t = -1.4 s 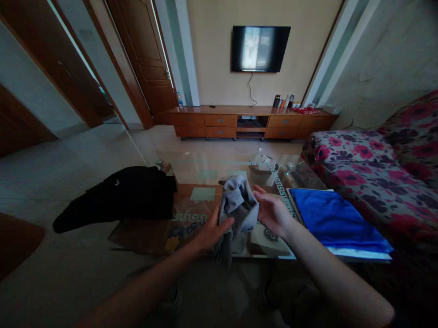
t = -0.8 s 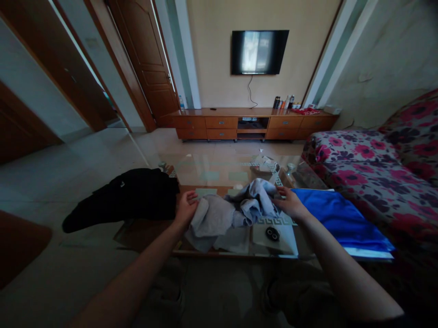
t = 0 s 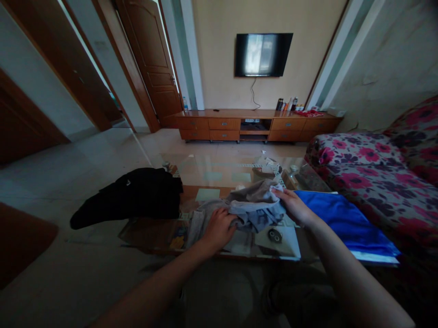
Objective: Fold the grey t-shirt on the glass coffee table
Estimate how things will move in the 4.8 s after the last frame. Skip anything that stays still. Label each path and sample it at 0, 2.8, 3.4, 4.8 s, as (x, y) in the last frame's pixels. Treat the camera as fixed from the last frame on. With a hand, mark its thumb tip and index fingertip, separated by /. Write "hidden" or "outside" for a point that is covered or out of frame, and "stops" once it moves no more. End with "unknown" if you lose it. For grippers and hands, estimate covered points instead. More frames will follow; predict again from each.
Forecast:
grey t-shirt: (240, 215) (240, 215) (230, 221) (245, 265)
left hand: (237, 225)/(242, 219) (219, 219)/(216, 211) (191, 209)/(195, 204) outside/(51, 139)
right hand: (272, 191)/(267, 195) (263, 205)/(263, 202) (272, 201)/(267, 202) outside

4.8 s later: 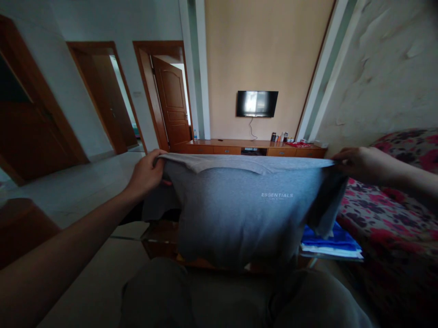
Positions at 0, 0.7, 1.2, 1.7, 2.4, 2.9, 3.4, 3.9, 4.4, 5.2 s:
grey t-shirt: (243, 210) (236, 208) (238, 209) (239, 218) (238, 221) (237, 222) (236, 223) (237, 224) (242, 225) (237, 225)
left hand: (167, 158)/(170, 158) (146, 152)/(149, 149) (187, 155)/(185, 152) (208, 173)/(206, 172) (218, 192)/(218, 187) (219, 203)/(220, 199) (217, 215)/(218, 209) (216, 216)/(218, 209) (217, 215)/(218, 209) (224, 199)/(224, 199)

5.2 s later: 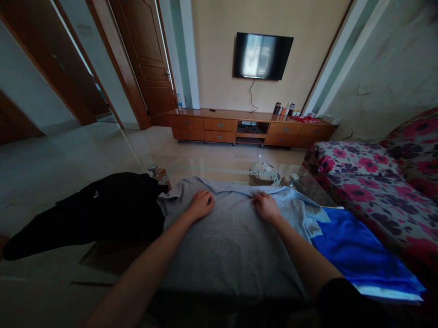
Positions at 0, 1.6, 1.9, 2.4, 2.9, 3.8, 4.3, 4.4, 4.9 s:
grey t-shirt: (233, 244) (229, 252) (225, 249) (224, 247) (224, 248) (222, 248) (223, 248) (223, 248) (229, 247)
left hand: (213, 202)/(214, 201) (162, 214)/(159, 196) (167, 201)/(167, 198) (160, 199)/(158, 196) (164, 204)/(162, 204) (158, 205)/(152, 211) (154, 200)/(153, 200) (154, 196)/(154, 193) (198, 220)/(202, 214)
right hand: (258, 202)/(254, 201) (272, 236)/(270, 229) (265, 231)/(263, 230) (264, 232)/(263, 234) (265, 237)/(265, 239) (264, 241)/(263, 239) stops

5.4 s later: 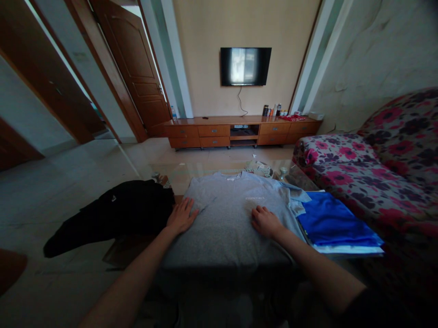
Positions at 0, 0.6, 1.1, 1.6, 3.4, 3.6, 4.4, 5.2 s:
left hand: (197, 211)/(193, 201) (199, 196)/(196, 194) (200, 188)/(195, 183) (200, 188)/(192, 181) (200, 191)/(197, 186) stops

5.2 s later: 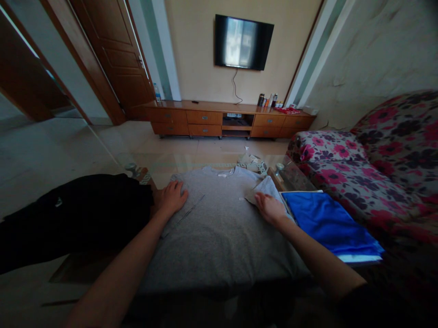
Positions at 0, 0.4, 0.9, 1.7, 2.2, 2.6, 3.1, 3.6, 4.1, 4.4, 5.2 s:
right hand: (257, 199)/(258, 196) (262, 195)/(266, 187) (261, 188)/(265, 178) (270, 182)/(269, 179) (269, 181)/(268, 182) (268, 175)/(267, 170) (264, 186)/(261, 184) (260, 182)/(260, 176) (277, 171)/(277, 166) (273, 192)/(271, 192) (264, 206)/(264, 195)

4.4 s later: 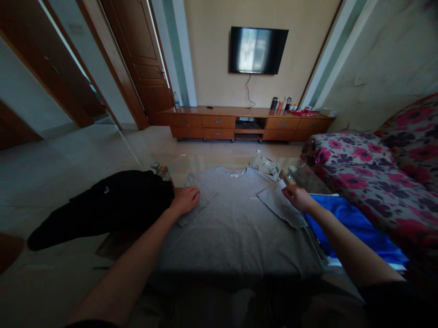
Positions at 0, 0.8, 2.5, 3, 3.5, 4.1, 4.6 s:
grey t-shirt: (237, 228) (234, 227) (240, 250) (241, 252) (244, 262) (242, 243) (241, 241)
left hand: (197, 196)/(200, 194) (192, 205)/(193, 196) (139, 308)/(133, 313) (126, 322)/(119, 318) (144, 257)/(155, 258) (153, 270)/(167, 230) (156, 252)/(169, 244)
right hand: (285, 192)/(283, 192) (275, 205)/(276, 195) unknown

